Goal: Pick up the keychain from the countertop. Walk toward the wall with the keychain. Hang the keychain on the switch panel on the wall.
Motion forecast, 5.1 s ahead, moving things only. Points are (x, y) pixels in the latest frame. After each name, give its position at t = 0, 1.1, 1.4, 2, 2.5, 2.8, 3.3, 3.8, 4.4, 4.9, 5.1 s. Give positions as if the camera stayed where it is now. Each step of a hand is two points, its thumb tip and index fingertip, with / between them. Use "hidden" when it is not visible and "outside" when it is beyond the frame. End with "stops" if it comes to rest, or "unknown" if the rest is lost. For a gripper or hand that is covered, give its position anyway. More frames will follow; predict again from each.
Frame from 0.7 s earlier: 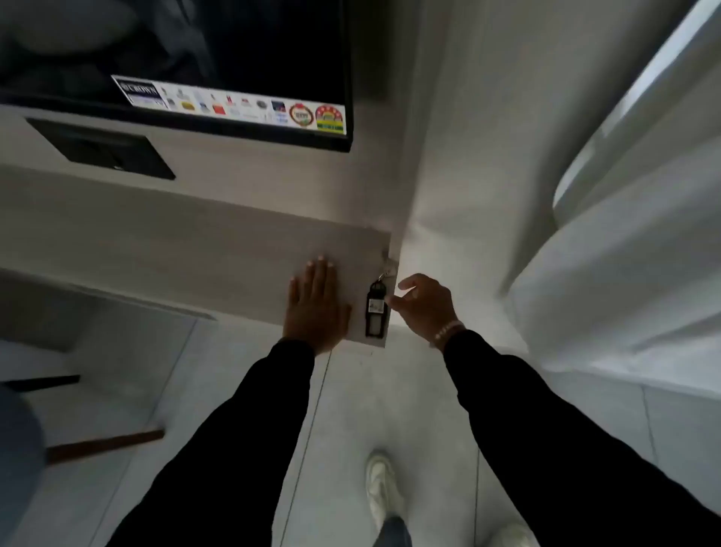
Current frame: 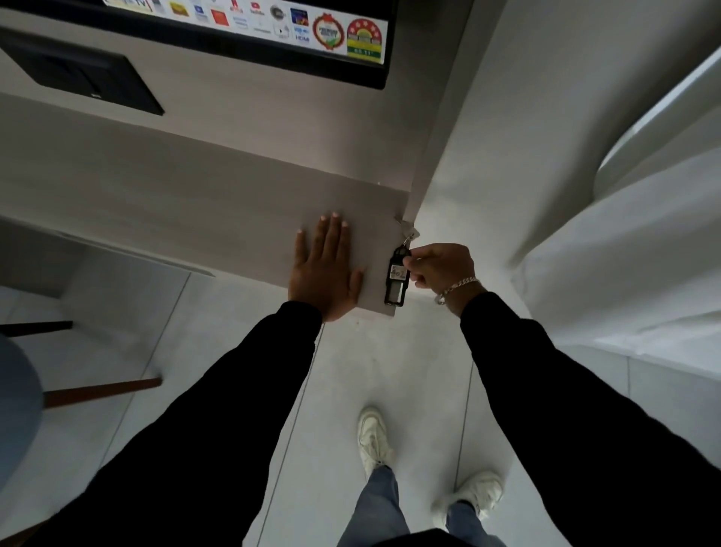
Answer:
black keychain tag with keys: (398, 274) outside outside outside outside hidden hidden hidden hidden hidden hidden
left hand: (359, 267)/(340, 228) outside outside outside outside outside unknown
right hand: (406, 263)/(407, 260) outside outside outside outside unknown

